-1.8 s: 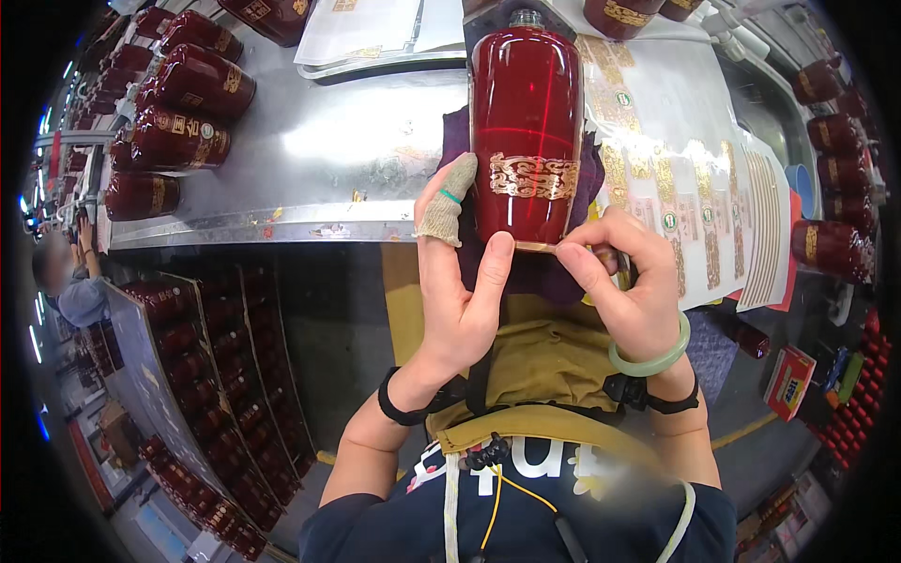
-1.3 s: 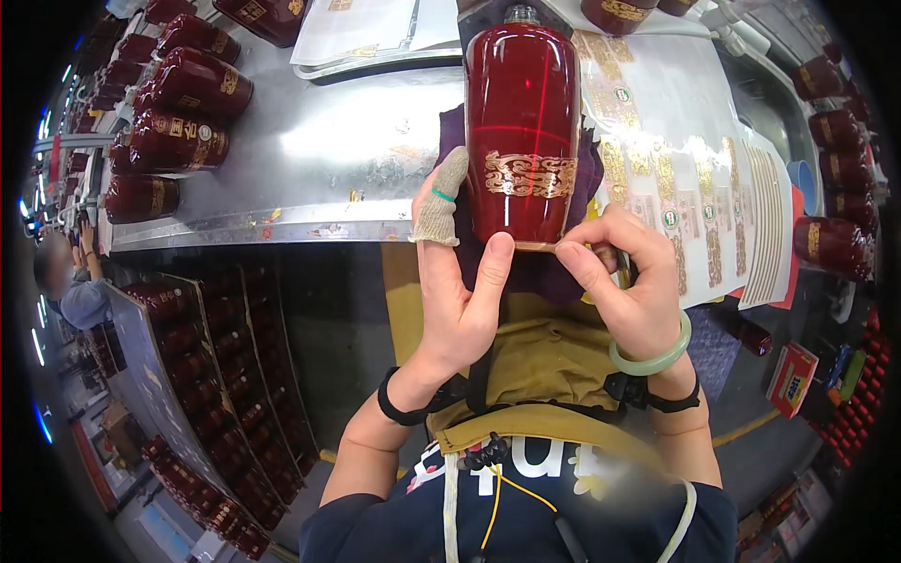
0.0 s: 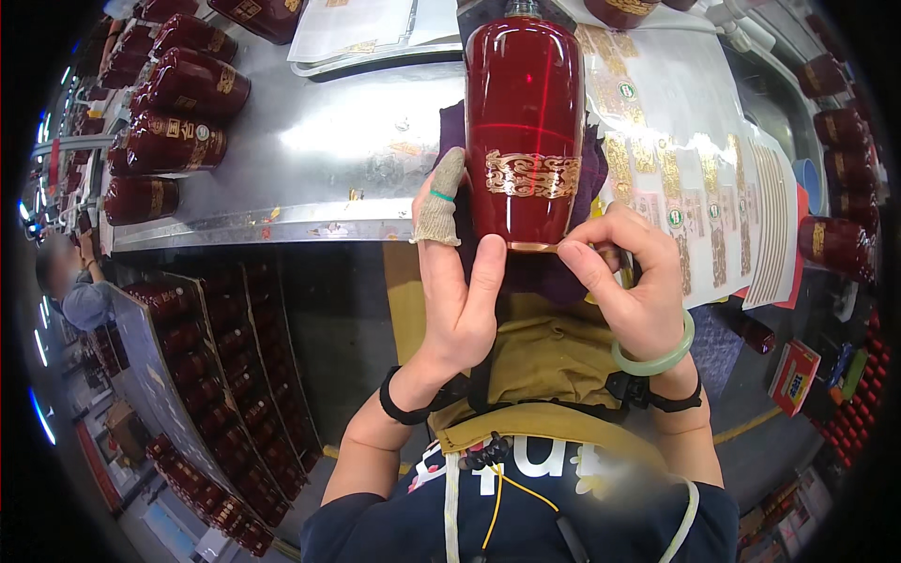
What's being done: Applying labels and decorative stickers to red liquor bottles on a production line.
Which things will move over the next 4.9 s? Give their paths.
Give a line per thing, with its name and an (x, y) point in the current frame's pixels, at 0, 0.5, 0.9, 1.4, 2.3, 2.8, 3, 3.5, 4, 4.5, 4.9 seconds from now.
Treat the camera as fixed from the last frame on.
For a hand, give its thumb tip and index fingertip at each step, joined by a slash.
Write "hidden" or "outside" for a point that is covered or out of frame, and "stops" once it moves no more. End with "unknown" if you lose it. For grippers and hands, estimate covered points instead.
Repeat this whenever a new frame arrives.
thin gold strip decal: (532, 246) (540, 248) (543, 243) (538, 242) (544, 242) (537, 242) (542, 242) (535, 243) (555, 241) (543, 243) (537, 244)
small dark squeegee: (611, 258) (618, 261) (624, 261) (633, 256) stops
left hand: (497, 238)/(454, 161) (511, 236)/(449, 158) (505, 245)/(495, 226) (489, 234)/(481, 216) (491, 236)/(489, 222) (493, 230)/(483, 219) (487, 234)/(481, 221) (499, 230)/(483, 207) (507, 238)/(520, 237) (492, 234)/(489, 222) (498, 230)/(488, 212)
right hand: (567, 251)/(572, 249) (568, 255)/(576, 250) (571, 257)/(579, 253) (578, 251)/(589, 249) (581, 247)/(593, 245) (577, 248)/(589, 246) (582, 248)/(594, 247) (577, 251)/(585, 248) unknown

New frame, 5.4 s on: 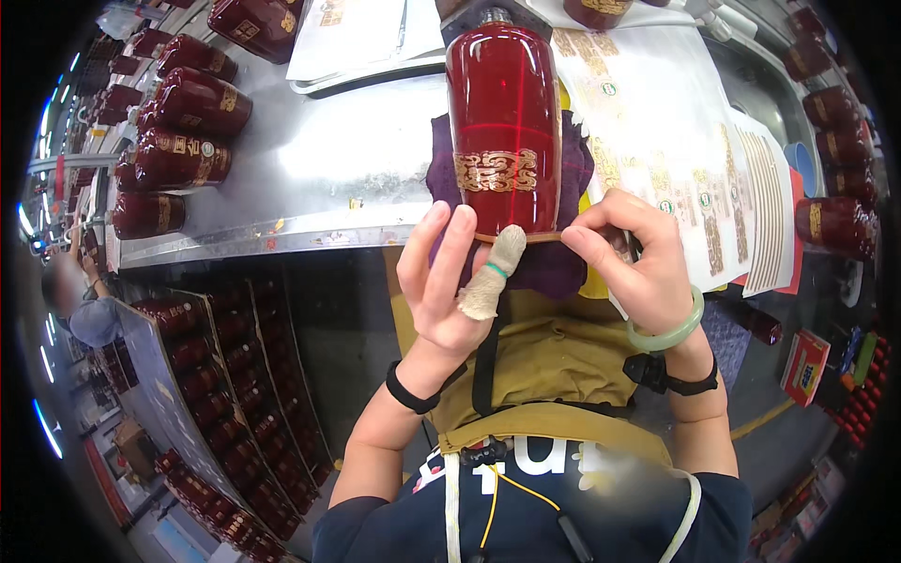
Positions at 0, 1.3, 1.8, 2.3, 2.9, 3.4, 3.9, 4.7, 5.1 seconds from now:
small dark squeegee: (625, 243) (657, 260) (658, 270) (641, 252) (632, 253) (623, 244) (618, 243) (610, 245) (606, 236)
left hand: (488, 234)/(493, 222) (482, 236)/(475, 224) (482, 235)/(465, 208) (495, 236)/(491, 232) (481, 235)/(475, 214) (490, 229)/(482, 210) (499, 235)/(506, 228) (494, 239)/(492, 215) (482, 233)/(480, 218)
right hand: (572, 239)/(581, 237) (608, 253)/(618, 254) (605, 267)/(613, 265) (592, 241)/(601, 242) (580, 245)/(589, 243) (571, 237)/(581, 238) (565, 235)/(578, 236) (553, 235)/(568, 238) (550, 229)/(566, 229)

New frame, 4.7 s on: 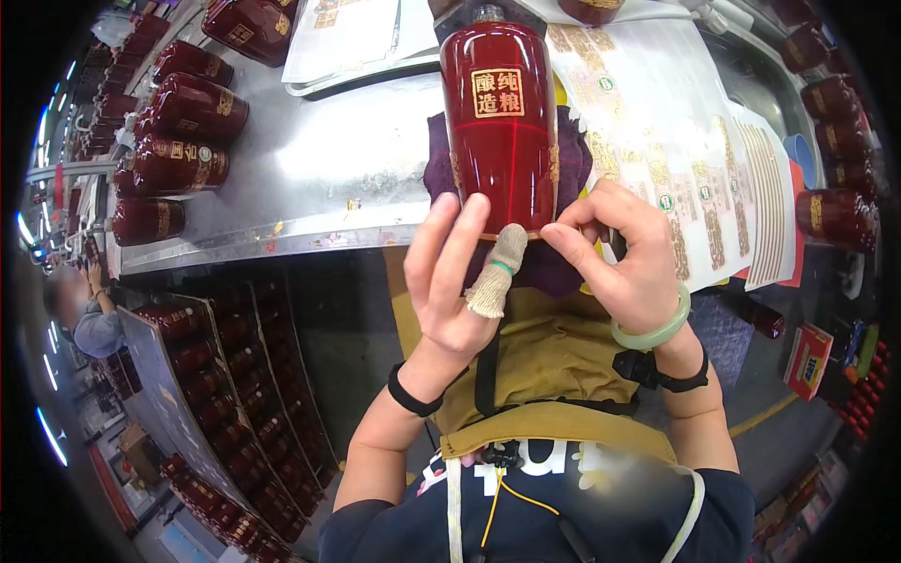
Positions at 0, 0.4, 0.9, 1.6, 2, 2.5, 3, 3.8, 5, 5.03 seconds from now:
red liquor bottle with gold decals: (498, 127) (497, 128) (493, 128) (484, 128) (487, 125) (488, 124) (479, 126) (484, 128) (722, 346) (726, 347)
thin gold strip decal: (532, 235) (521, 236) (517, 236) (503, 237) (518, 233) (511, 234) (496, 234) (504, 235) hidden hidden
small dark squeegee: (610, 241) (605, 232) (597, 228) (599, 234) (568, 251) (541, 261) (554, 255) (589, 242) hidden hidden
left hand: (492, 237)/(490, 213) (480, 231)/(478, 217) (481, 234)/(466, 208) (508, 246)/(471, 205) (494, 236)/(502, 198) (482, 221)/(479, 179) (472, 222)/(468, 161) (482, 235)/(432, 160) (656, 239)/(690, 173) (644, 222)/(671, 162)
right hand: (552, 232)/(567, 235) (549, 226)/(565, 226) (546, 222)/(553, 218) (591, 202)/(576, 185) (578, 220)/(572, 204) (558, 230)/(560, 222) (563, 224)/(564, 214) (602, 208)/(599, 197) (743, 366)/(741, 366) (743, 366)/(741, 366)

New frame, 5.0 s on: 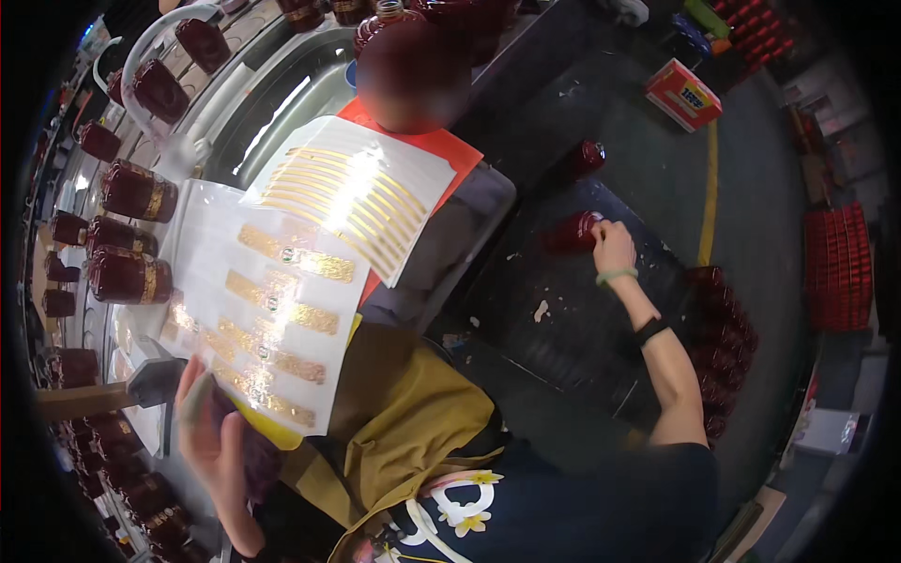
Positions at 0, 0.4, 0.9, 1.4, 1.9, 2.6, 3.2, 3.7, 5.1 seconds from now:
red liquor bottle with gold decals: (572, 234) (602, 188) (599, 191) (595, 196) stops
red liquor bottle with gold decals: (165, 525) (165, 525) (165, 525) (171, 522) (192, 480) (178, 439) (186, 433) stops
left hand: (231, 415)/(205, 373) (189, 473)/(178, 457) (205, 515)/(189, 524) (168, 507)/(170, 524) (188, 480)/(182, 452) (202, 451)/(178, 425) (246, 459)/(183, 445) stops
right hand: (595, 230)/(596, 230) (620, 178)/(624, 185) (585, 178)/(588, 177) (423, 199)/(427, 179) (267, 494)/(191, 438) (253, 400)/(214, 352) (361, 126)/(379, 108) (275, 119)/(270, 120) (391, 212)/(354, 185)

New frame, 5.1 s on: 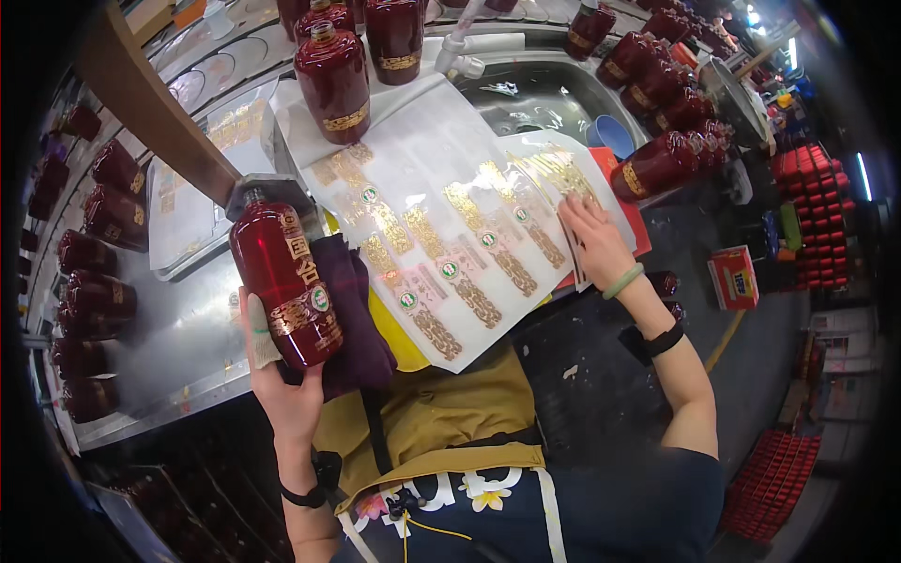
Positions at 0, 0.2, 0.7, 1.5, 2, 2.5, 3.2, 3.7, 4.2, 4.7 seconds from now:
left hand: (317, 349)/(255, 294) (315, 349)/(254, 295) (313, 349)/(254, 296) (309, 351)/(253, 298) (311, 351)/(253, 299) (317, 351)/(254, 299) (321, 348)/(264, 301) (303, 362)/(266, 312) unknown
right hand: (578, 239)/(567, 202) (576, 243)/(560, 210) (593, 223)/(579, 189) (597, 294)/(577, 260) (610, 211)/(605, 204) (566, 151)/(585, 148) (454, 251)/(461, 250) (339, 354)/(346, 350) (346, 345)/(358, 340) (343, 348)/(358, 341)

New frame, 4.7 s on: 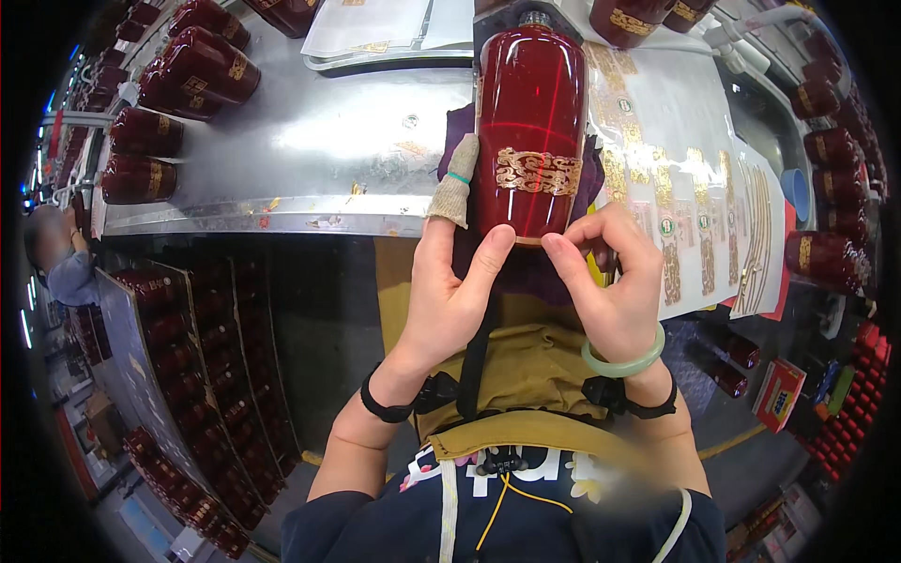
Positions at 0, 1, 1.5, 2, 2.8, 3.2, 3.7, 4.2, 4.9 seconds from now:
thin gold strip decal: (528, 241) (538, 240) (550, 238) (539, 241) (545, 241) (528, 241) (546, 239) stops
small dark squeegee: (601, 258) (618, 258) stops
left hand: (507, 228)/(469, 151) (491, 233)/(495, 220) (512, 243)/(518, 238) (486, 234)/(494, 227) (500, 237)/(500, 239) (482, 226)/(476, 224) (513, 230)/(517, 226) (494, 230)/(499, 211) (492, 232)/(502, 228)
right hand: (551, 244)/(570, 247) (570, 246)/(583, 248) stops

